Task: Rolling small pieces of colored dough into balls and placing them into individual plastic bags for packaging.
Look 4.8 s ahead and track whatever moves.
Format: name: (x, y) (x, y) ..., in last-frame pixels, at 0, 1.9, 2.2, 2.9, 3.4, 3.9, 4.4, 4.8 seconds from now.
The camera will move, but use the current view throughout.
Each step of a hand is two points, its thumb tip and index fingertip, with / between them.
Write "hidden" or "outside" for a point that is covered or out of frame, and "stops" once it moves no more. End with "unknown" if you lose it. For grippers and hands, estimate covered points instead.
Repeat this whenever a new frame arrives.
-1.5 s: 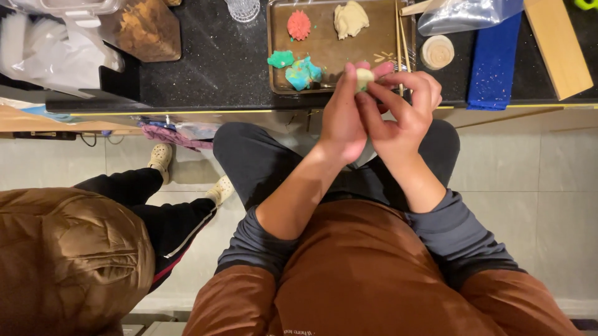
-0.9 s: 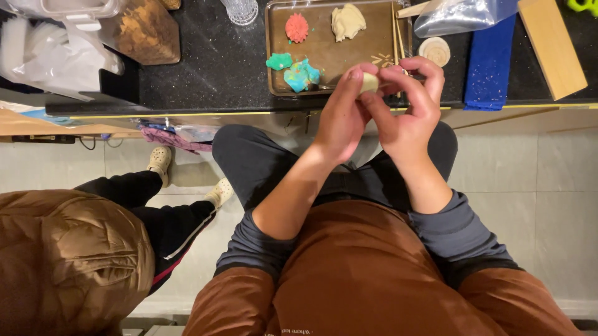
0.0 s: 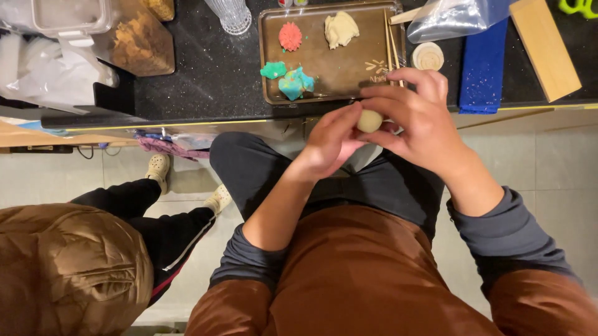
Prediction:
small round piece of cream dough: (369, 120) hidden hidden (335, 131) (325, 159) (331, 154) (326, 153) (327, 142)
left hand: (355, 102)/(381, 105) (307, 108)/(363, 79) (336, 110)/(388, 86) (323, 94)/(352, 87) (325, 136)/(330, 144) (337, 157)/(341, 140) (328, 160)/(333, 140) (337, 153)/(328, 131)
right hand: (357, 135)/(365, 102) (325, 148)/(309, 90) (318, 158)/(291, 129) (348, 73)/(331, 49) (320, 25)/outside (310, 32)/(327, 1) (506, 11)/(507, 20) outside

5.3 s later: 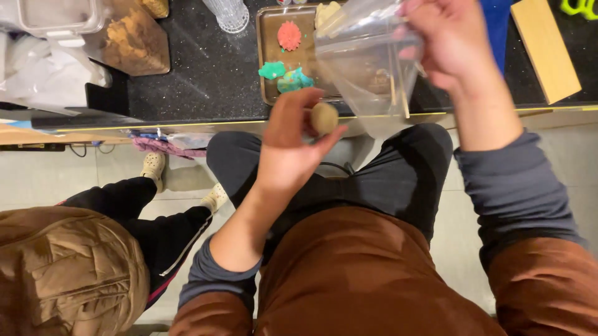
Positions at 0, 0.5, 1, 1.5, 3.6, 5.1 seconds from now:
small round piece of cream dough: (323, 119) (357, 84) (359, 80) (354, 76) (354, 76) hidden
clear plastic bag: (372, 61) (355, 52) (364, 56) (361, 40) (334, 56) (334, 56)
round toothpick container: (430, 57) (430, 57) (430, 57) (430, 57) (426, 74) (354, 71)
left hand: (341, 128)/(322, 95) (357, 94)/(352, 76) (357, 94)/(362, 63) (350, 92)/(351, 50) unknown
right hand: (404, 9)/(409, 8) (379, 32)/(384, 19) (385, 14)/(390, 35) (355, 85)/(348, 61) (408, 82)/(416, 57) (358, 95)/(344, 54)

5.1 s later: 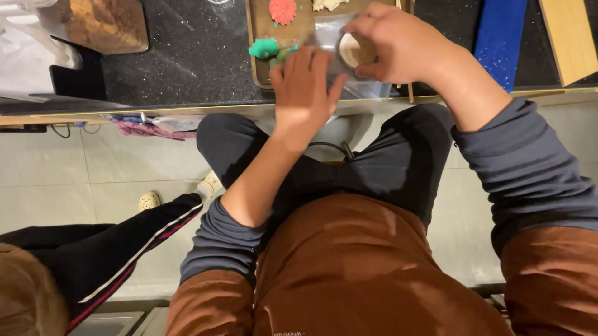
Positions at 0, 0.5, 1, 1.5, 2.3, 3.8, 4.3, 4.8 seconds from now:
round toothpick container: (356, 49) (355, 48) (354, 50) (353, 48) (348, 46) (348, 50) (346, 45) (445, 34)
left hand: (342, 81)/(328, 65) (325, 82)/(353, 50) (332, 69)/(357, 52) (325, 72)/(352, 55) (342, 77)/(355, 56) (332, 95)/(353, 63) (340, 85)/(354, 62) (339, 112)/(335, 108)
right hand: (360, 77)/(345, 30) (362, 72)/(348, 33) (358, 72)/(348, 37) (357, 77)/(347, 41) (361, 74)/(349, 41) (354, 73)/(342, 37) (354, 75)/(340, 32) (428, 50)/(446, 29)

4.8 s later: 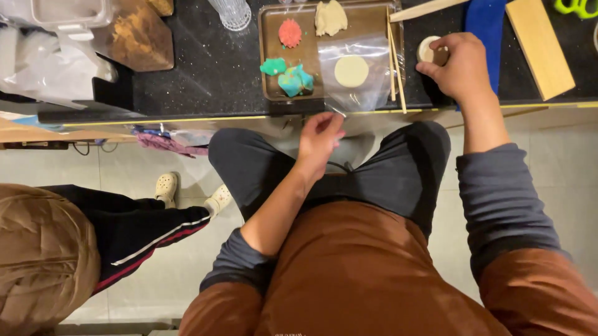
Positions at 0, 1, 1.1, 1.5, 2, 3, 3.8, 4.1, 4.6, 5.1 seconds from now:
small round piece of cream dough: (351, 71) (351, 71) (351, 71) (354, 66) (357, 61) (369, 72) (365, 97) (365, 98) (372, 93) (351, 56)
clear plastic bag: (355, 71) (358, 58) (357, 55) (368, 33) (365, 27) (391, 26) hidden hidden (473, 21) (473, 21)
left hand: (339, 117)/(336, 116) (338, 114)/(325, 104) (341, 99)/(343, 90) (361, 88)/(351, 54) (361, 74)/(339, 54) (360, 83)/(364, 62) (351, 99)/(351, 112) (350, 98)/(350, 115) (368, 98)/(368, 98) (264, 76)/(269, 54)
right hand: (418, 66)/(433, 47) (389, 17)/(384, 20) (388, 11)/(383, 16) outside outside outside unknown

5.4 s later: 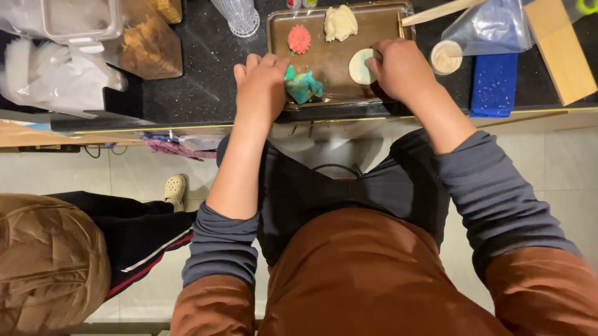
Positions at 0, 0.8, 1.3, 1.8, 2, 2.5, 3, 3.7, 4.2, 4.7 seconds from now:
green dough lump: (290, 72) (308, 65) (307, 68) (288, 66) stops
small green dough piece: hidden hidden (322, 63) (340, 60) (340, 68) (339, 70) (339, 70) (329, 58) (331, 75) (323, 63)
left hand: (260, 90)/(288, 67) (306, 73)/(306, 49) (314, 72)/(312, 60) (291, 66)/(289, 53) (314, 68)/(319, 60) (342, 77)/(346, 71) (339, 68)/(341, 64) (329, 59)/(332, 49) (327, 70)/(339, 74) (321, 63)/(320, 50)
right hand: (370, 61)/(377, 57) (312, 69)/(307, 53) (318, 64)/(317, 55) (344, 55)/(342, 48) (350, 63)/(342, 55) (348, 79)/(346, 62) (351, 81)/(351, 57) (343, 69)/(336, 57) (332, 83)/(328, 62) (341, 75)/(336, 45)

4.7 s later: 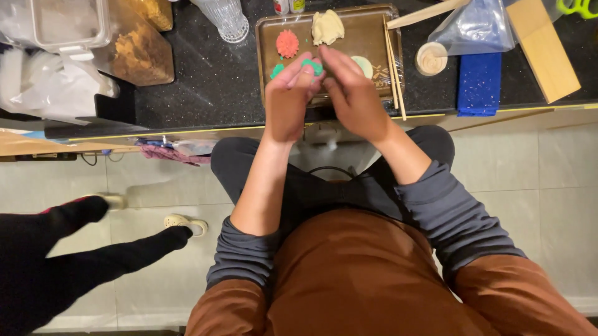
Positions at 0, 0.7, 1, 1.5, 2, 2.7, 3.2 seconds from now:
small green dough piece: (312, 67) (328, 66) (320, 68) (320, 69) (323, 68) (331, 71) hidden
left hand: (310, 67)/(310, 54) (324, 72)/(331, 68) (322, 74)/(318, 62) (320, 79)/(317, 59) (323, 74)/(324, 59) (330, 75)/(328, 63) (326, 74)/(332, 86)
right hand: (330, 78)/(324, 49) (337, 71)/(331, 62) (331, 74)/(328, 64) (331, 73)/(324, 64) (341, 68)/(330, 69) (339, 76)/(337, 66) (333, 80)/(328, 78)

